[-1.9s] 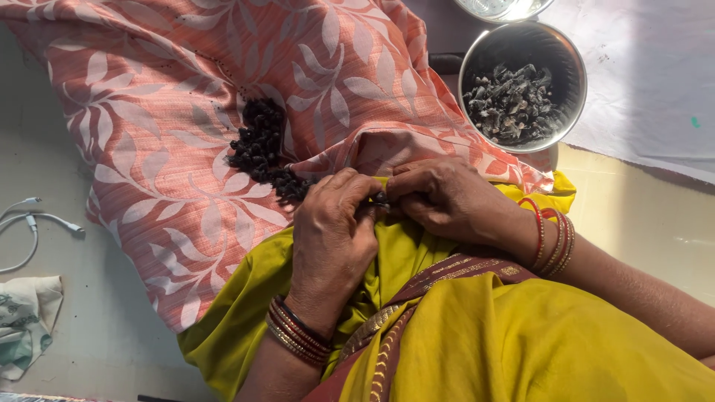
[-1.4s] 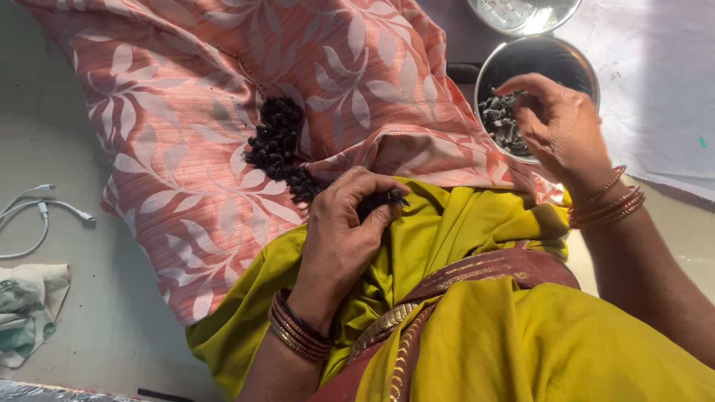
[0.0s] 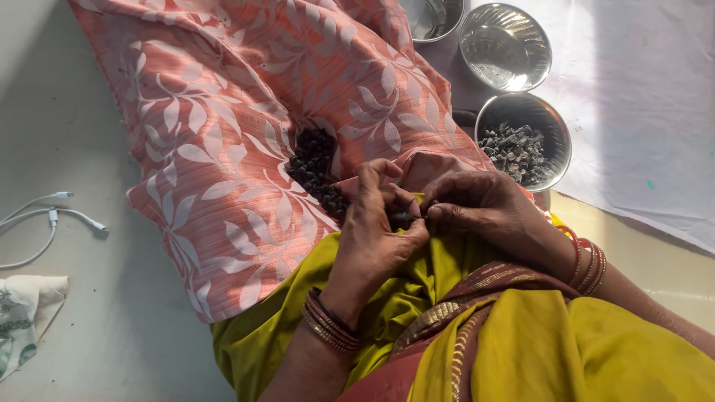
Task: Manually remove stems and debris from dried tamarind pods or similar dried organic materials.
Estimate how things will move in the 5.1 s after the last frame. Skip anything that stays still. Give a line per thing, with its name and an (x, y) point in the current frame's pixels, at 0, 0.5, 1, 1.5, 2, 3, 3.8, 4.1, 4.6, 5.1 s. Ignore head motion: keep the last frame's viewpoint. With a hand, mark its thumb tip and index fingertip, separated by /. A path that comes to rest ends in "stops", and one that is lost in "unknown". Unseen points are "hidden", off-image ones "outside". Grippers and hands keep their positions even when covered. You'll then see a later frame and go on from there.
handful of dark dried pods: (400, 219) (400, 214) (390, 212) (409, 212) (398, 214) (380, 210) hidden hidden hidden (394, 201)
left hand: (423, 221)/(396, 172) (420, 224)/(411, 192) (414, 218)/(410, 195) (407, 219)/(416, 199) (411, 217)/(401, 206) (411, 208)/(401, 187) (408, 209)/(406, 196) (396, 211)/(410, 195) (385, 190)/(384, 187) (408, 207)/(394, 145)
right hand: (435, 214)/(426, 212) (437, 205)/(431, 205) (434, 201)/(422, 205) (426, 223)/(412, 201) (418, 227)/(411, 221) (477, 170)/(465, 153) (423, 221)/(411, 213) (422, 213)/(414, 216) (469, 162)/(448, 163) (421, 189)/(405, 183)

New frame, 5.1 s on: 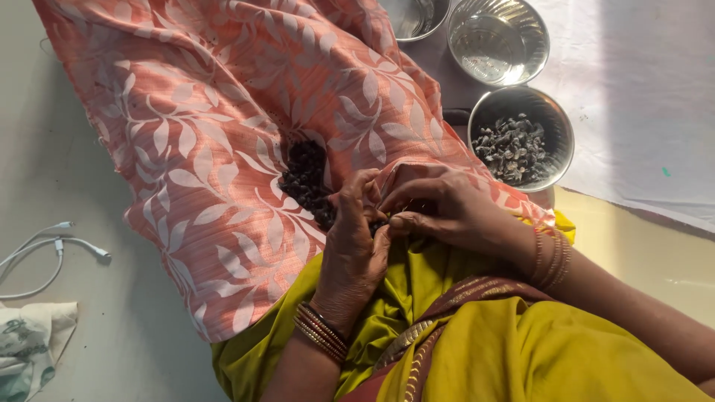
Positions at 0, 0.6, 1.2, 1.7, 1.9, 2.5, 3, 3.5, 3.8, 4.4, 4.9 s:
small dark dried pod: hidden hidden hidden (405, 224) (406, 218) (400, 206) (393, 206) (399, 210) (393, 211) (403, 213) (396, 215)
left hand: (392, 229)/(372, 172) (391, 221)/(385, 187) (393, 227)/(392, 215) (396, 226)/(394, 218) (402, 224)/(395, 197) (392, 217)/(395, 204) (393, 216)/(388, 206) (396, 219)/(391, 205) (384, 208)/(383, 205) (396, 226)/(394, 216) (394, 217)/(391, 210)
right hand: (402, 214)/(386, 207) (399, 224)/(389, 228) (416, 227)/(401, 229) (515, 141)/(495, 138) (474, 154)/(465, 149) (403, 220)/(404, 209) (403, 216)/(395, 195) (406, 219)/(397, 190) (404, 222)/(392, 197) (411, 222)/(403, 210) (403, 224)/(400, 210)

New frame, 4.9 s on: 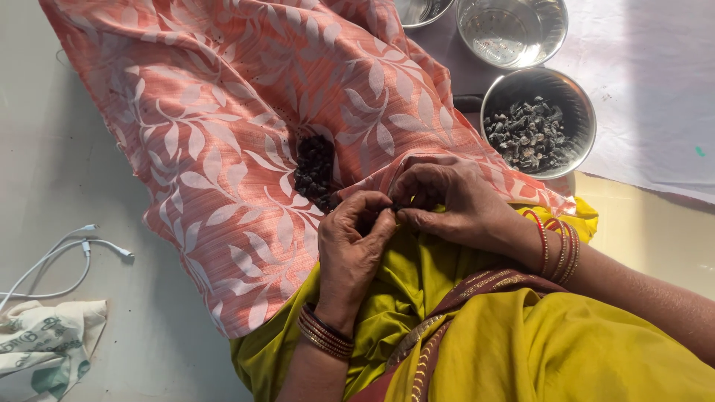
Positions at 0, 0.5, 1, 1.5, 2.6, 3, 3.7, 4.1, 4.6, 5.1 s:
handful of dark dried pods: (368, 221) (385, 225) (369, 220) hidden (375, 230) (368, 219) hidden hidden (384, 225) (368, 223)
small dark dried pod: hidden hidden hidden hidden hidden hidden hidden hidden (404, 218) (389, 216)
left hand: (394, 211)/(390, 203) (381, 205)/(383, 196) (393, 213)/(379, 206) (397, 222)/(385, 209) (401, 221)/(393, 217) (387, 209)/(377, 200) (386, 218)/(391, 201) (382, 204)/(386, 201) (414, 232)/(376, 179) (392, 223)/(388, 206)
right hand: (402, 218)/(400, 203) (407, 199)/(396, 198) (402, 222)/(390, 205) (406, 238)/(396, 221) (405, 211)/(393, 206) (400, 208)/(396, 209) (400, 222)/(379, 224) (425, 215)/(424, 226) (459, 173)/(439, 159) (419, 217)/(407, 209)

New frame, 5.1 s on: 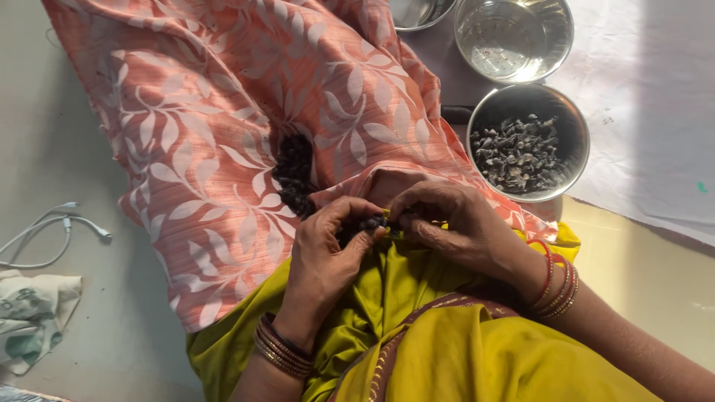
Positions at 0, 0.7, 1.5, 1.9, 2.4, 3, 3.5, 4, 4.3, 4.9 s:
left hand: (379, 230)/(377, 212) (378, 228)/(372, 217) (366, 210)/(360, 213) (382, 233)/(368, 223) (378, 220)/(361, 219) (382, 227)/(366, 207) (373, 221)/(355, 200) (364, 229)/(362, 203) (371, 233)/(371, 207) (386, 223)/(358, 189)
right hand: (406, 226)/(396, 217) (422, 232)/(395, 229) (389, 229)/(370, 213) (396, 235)/(382, 228) (398, 232)/(381, 226) (469, 141)/(457, 125) (381, 240)/(373, 219) (385, 237)/(375, 226) (397, 235)/(380, 226) (421, 216)/(398, 192)

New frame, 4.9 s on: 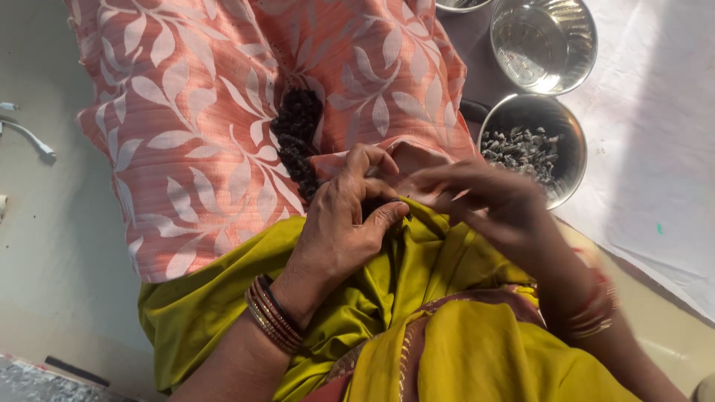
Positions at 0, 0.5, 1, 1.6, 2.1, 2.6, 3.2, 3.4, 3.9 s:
handful of dark dried pods: (375, 207) (379, 204) (379, 203) (380, 201) (374, 201) (387, 203) (400, 208) (396, 201) (401, 205)
small dark dried pod: hidden hidden hidden (404, 196) (412, 203) (414, 204) (425, 208) (424, 198) (427, 205)
left hand: (404, 208)/(385, 164) (404, 209)/(394, 180) (407, 215)/(418, 187) (409, 202)/(393, 161) (415, 211)/(387, 157) (410, 211)/(406, 193) (422, 212)/(415, 199) (421, 202)/(414, 189) (422, 207)/(417, 198)
right hand: (445, 209)/(428, 177) (418, 209)/(411, 192) (420, 223)/(409, 210) (553, 155)/(540, 123) (424, 217)/(413, 195) (427, 216)/(423, 200) (435, 222)/(412, 210) (424, 223)/(414, 236) (438, 210)/(414, 207)

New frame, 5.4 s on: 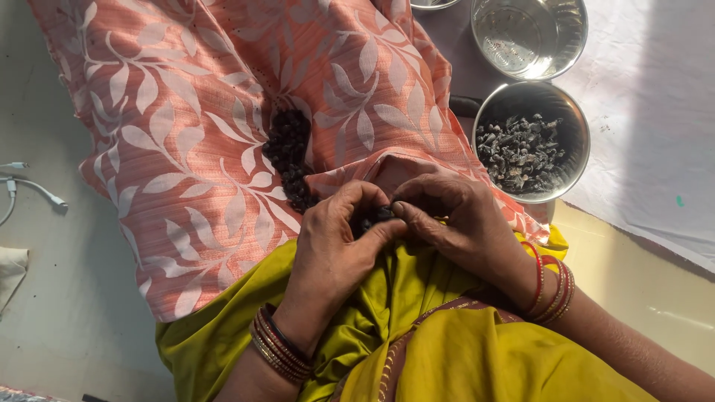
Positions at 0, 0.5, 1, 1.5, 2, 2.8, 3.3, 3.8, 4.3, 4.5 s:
handful of dark dried pods: (371, 219) (378, 216) (376, 216) (373, 215) (361, 218) (373, 223) (362, 215) (382, 206) (375, 214) (392, 213)
left hand: (398, 223)/(380, 206) (392, 217)/(385, 199) (371, 226)/(389, 204) (386, 220)/(386, 202) (392, 224)/(379, 201) (387, 228)/(392, 215) (399, 213)/(383, 200) (400, 221)/(394, 190) (406, 216)/(393, 201) (406, 216)/(397, 202)
right hand: (402, 209)/(398, 204) (405, 208)/(400, 191) (405, 227)/(388, 220) (536, 137)/(523, 115) (401, 232)/(385, 211) (416, 230)/(414, 228) (524, 151)/(515, 123) (411, 213)/(410, 201) (408, 225)/(403, 219) (420, 226)/(402, 214)

